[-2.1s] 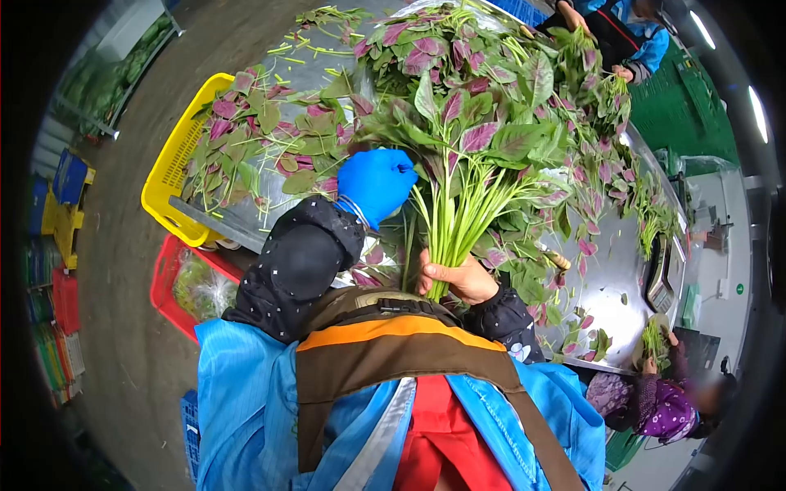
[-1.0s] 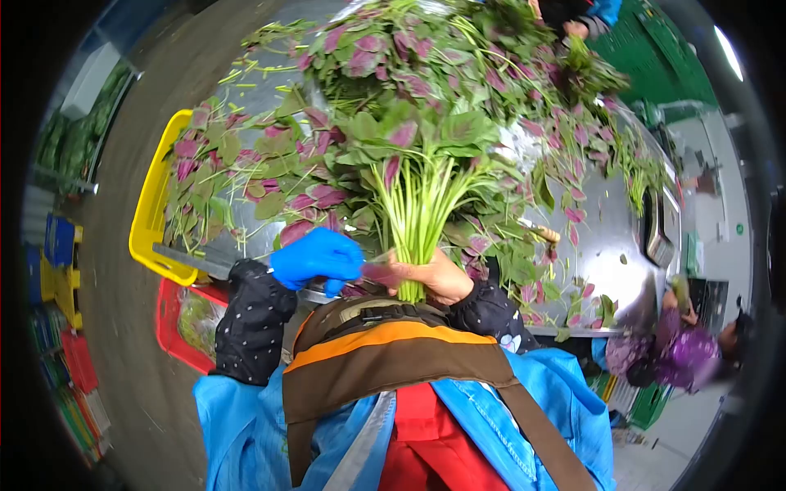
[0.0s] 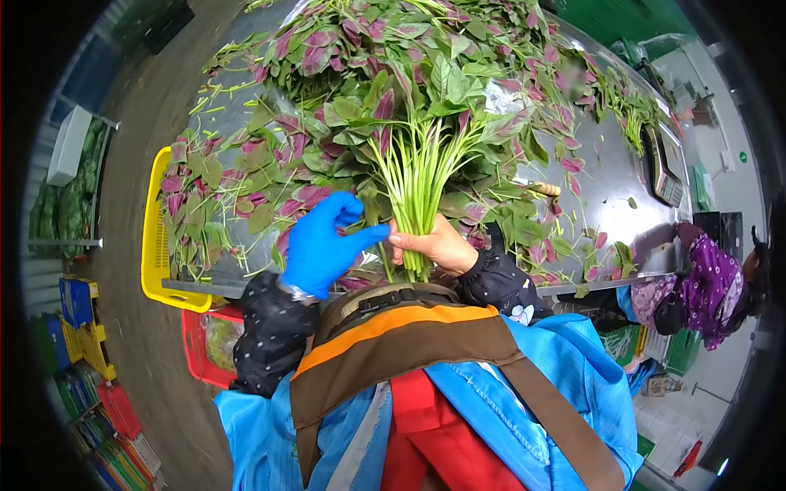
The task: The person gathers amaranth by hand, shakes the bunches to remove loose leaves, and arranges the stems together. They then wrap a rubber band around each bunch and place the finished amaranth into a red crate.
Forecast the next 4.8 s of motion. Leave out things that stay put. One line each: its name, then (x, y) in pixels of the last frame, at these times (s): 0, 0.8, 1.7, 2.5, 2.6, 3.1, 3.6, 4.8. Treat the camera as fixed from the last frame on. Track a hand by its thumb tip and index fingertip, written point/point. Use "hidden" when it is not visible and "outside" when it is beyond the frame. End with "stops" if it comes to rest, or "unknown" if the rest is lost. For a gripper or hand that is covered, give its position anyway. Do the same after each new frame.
green and purple amaranth bunch: (420, 153) (427, 152) (433, 154) (458, 129) (562, 110) (577, 204) (675, 234) (609, 222)
left hand: (377, 232)/(358, 211) (385, 217)/(392, 206) (357, 268)/(355, 266) (471, 255)/(477, 234) (436, 267)/(443, 251) (399, 249)/(403, 244) (395, 253)/(398, 248) (394, 255)/(396, 253)
right hand: (393, 238)/(393, 235) (396, 246)/(398, 248) (404, 244)/(405, 243) (516, 224)/(504, 215) (598, 200)/(592, 195) (582, 240)/(583, 248) (653, 243)/(650, 246) (597, 265)/(605, 265)

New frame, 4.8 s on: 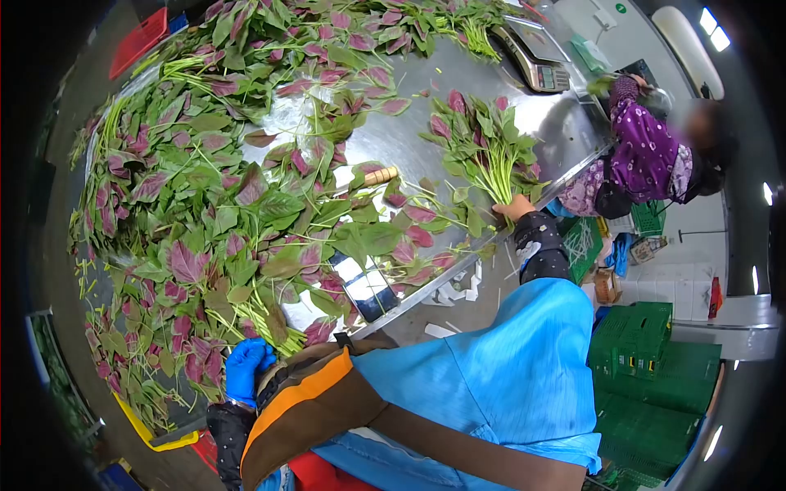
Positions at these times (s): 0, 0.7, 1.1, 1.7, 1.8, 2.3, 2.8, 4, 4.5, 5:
long-stemmed amaranth bunch: (246, 282) (246, 282) (240, 287) (245, 277) (244, 278) (249, 276) (220, 258) (205, 307) (242, 314) (242, 307)
left hand: (260, 348)/(262, 344) (243, 341)/(249, 354) (248, 323)/(255, 346) (251, 328)/(254, 344) (251, 327)/(255, 344) (256, 325)/(259, 345) (243, 429)/(235, 386) (175, 338)/(155, 314) (140, 352)/(136, 341) (178, 342)/(167, 328)
right hand: (495, 209)/(506, 202) (313, 313)/(308, 305) (265, 354)/(273, 337) (266, 345)/(262, 323) (268, 348)/(262, 336) (263, 343)/(259, 340) (273, 354)/(277, 353) (239, 352)/(213, 306) (277, 325)/(253, 300) (280, 320)/(265, 302)

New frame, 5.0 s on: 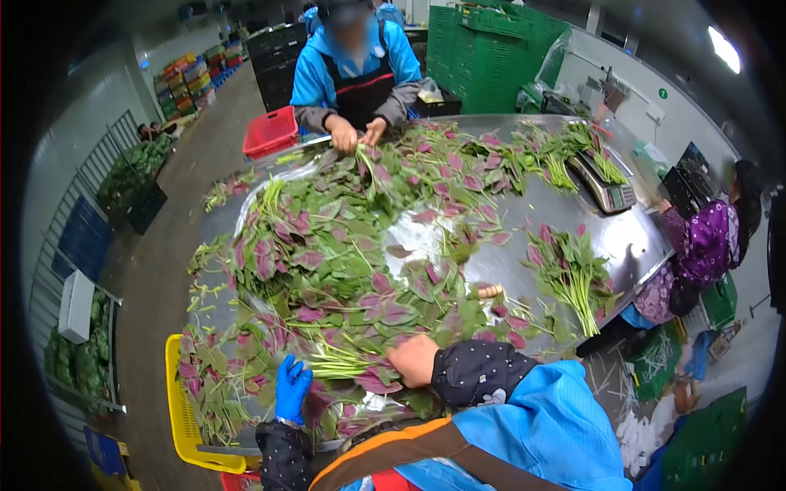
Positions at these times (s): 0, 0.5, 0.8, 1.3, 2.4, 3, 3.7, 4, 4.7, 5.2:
long-stemmed amaranth bunch: (368, 366) (404, 372) (434, 384) (427, 393) (429, 392) (420, 388) (416, 392) (423, 406) (417, 394) (414, 394)
left hand: (305, 372)/(295, 360) (308, 378)/(310, 371) (336, 382)/(352, 369) (362, 377)/(366, 365) (368, 382)/(372, 373) (351, 367)/(353, 359) (335, 349)/(332, 340) (388, 382)/(384, 374) (384, 385)/(384, 379) (362, 365)/(361, 363)
right hand: (408, 373)/(399, 358) (442, 380)/(431, 363) (461, 399)/(436, 394) (454, 409)/(448, 415) (462, 411)/(454, 414) (458, 417)/(430, 401) (448, 418)/(447, 420) (445, 426)/(440, 421) (450, 423)/(431, 411) (452, 421)/(429, 410)

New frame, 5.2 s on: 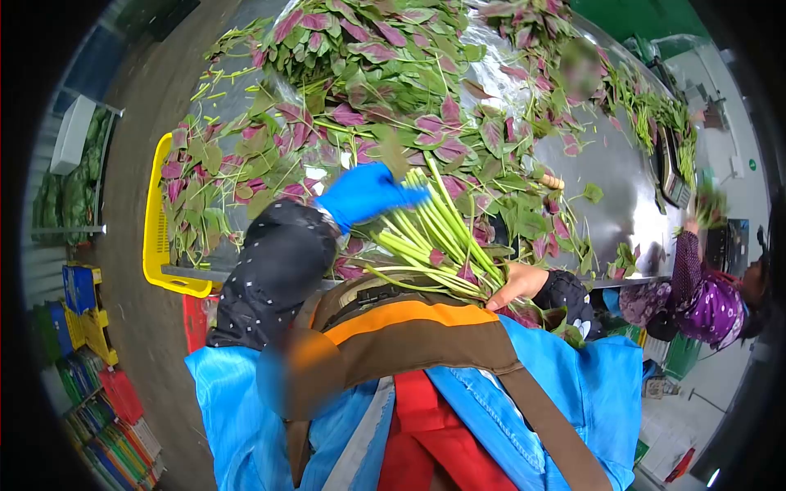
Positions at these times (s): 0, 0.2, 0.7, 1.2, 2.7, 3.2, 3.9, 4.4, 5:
long-stemmed amaranth bunch: (457, 258) (459, 254) (460, 274) (464, 257) (329, 121) (359, 175) (285, 162) (293, 143) (373, 178)
small leafy amaranth bunch: hidden hidden hidden hidden hidden hidden (421, 126) (498, 113) (391, 180)
left hand: (418, 197)/(412, 193) (423, 229)/(414, 225) (469, 223)/(460, 175) (433, 252)/(468, 120) (390, 263)/(390, 237) (378, 251)/(381, 244) (293, 228)/(307, 223) (316, 223)/(330, 238) (320, 288)/(315, 289)
right hand: (490, 310)/(464, 284) (490, 308)/(464, 279) (491, 312)/(466, 285) (490, 300)/(475, 292) (368, 239)/(357, 227) (379, 232)/(371, 227) (451, 173)/(445, 176) (467, 179)/(460, 173) (505, 159)/(467, 102)

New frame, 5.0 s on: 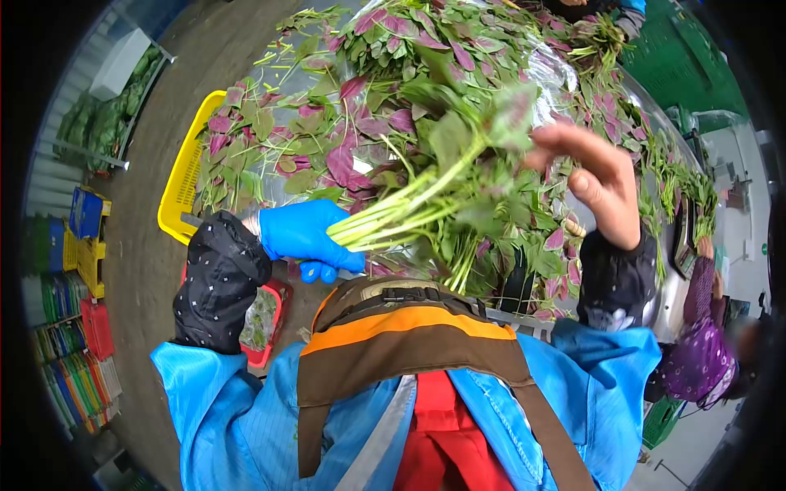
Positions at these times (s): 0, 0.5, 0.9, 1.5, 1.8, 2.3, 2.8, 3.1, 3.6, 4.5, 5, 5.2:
long-stemmed amaranth bunch: (436, 178) (423, 253) (449, 249) (477, 205) (468, 211) (491, 210) (486, 216) (474, 252) (418, 138) (380, 154) (377, 159) (376, 160)
left hand: (362, 266)/(353, 266) (364, 269)/(356, 266) (401, 223)/(398, 195) (407, 196)/(402, 191) (446, 211)/(447, 207) (382, 188)/(382, 176) (359, 137)/(357, 119) (431, 261)/(468, 193) (418, 234)/(421, 238) (414, 249)/(411, 240) (407, 250)/(401, 239) (410, 250)/(409, 238)
right hand: (566, 184)/(540, 134) (451, 289)/(419, 226) (457, 268)/(431, 225) (478, 244)/(456, 197) (476, 258)/(451, 203) (513, 249)/(478, 205) (504, 265)/(470, 219) (522, 287)/(471, 274) (455, 165)/(440, 118) (404, 222)/(406, 214) (407, 269)/(405, 264) (437, 204)/(438, 197)

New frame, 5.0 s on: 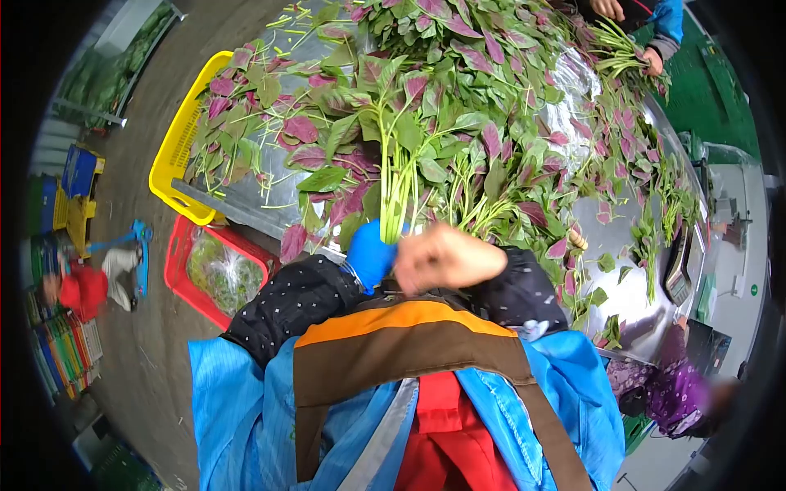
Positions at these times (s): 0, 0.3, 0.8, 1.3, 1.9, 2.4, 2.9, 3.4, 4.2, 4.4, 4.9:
long-stemmed amaranth bunch: (395, 147) (396, 149) (423, 168) (537, 138) (602, 205) (670, 343) (680, 265) (633, 293) stops
left hand: (411, 245)/(406, 232) (416, 247)/(416, 233) (421, 288)/(430, 255) (419, 248)/(434, 242) (488, 236)/(485, 239) (427, 233)/(428, 231) (427, 246)/(428, 245) (417, 247)/(419, 247) (454, 256)/(443, 240) (455, 244)/(446, 234) (454, 181)/(459, 189)
right hand: (416, 272)/(414, 266) (452, 203)/(453, 194) (410, 220)/(404, 214) (529, 211)/(518, 202) (560, 259)/(550, 256) (639, 340)/(635, 341) (665, 318)/(659, 311) (600, 322)/(597, 324) (476, 246)/(475, 250) (468, 243)/(467, 244) (458, 237)/(467, 231)

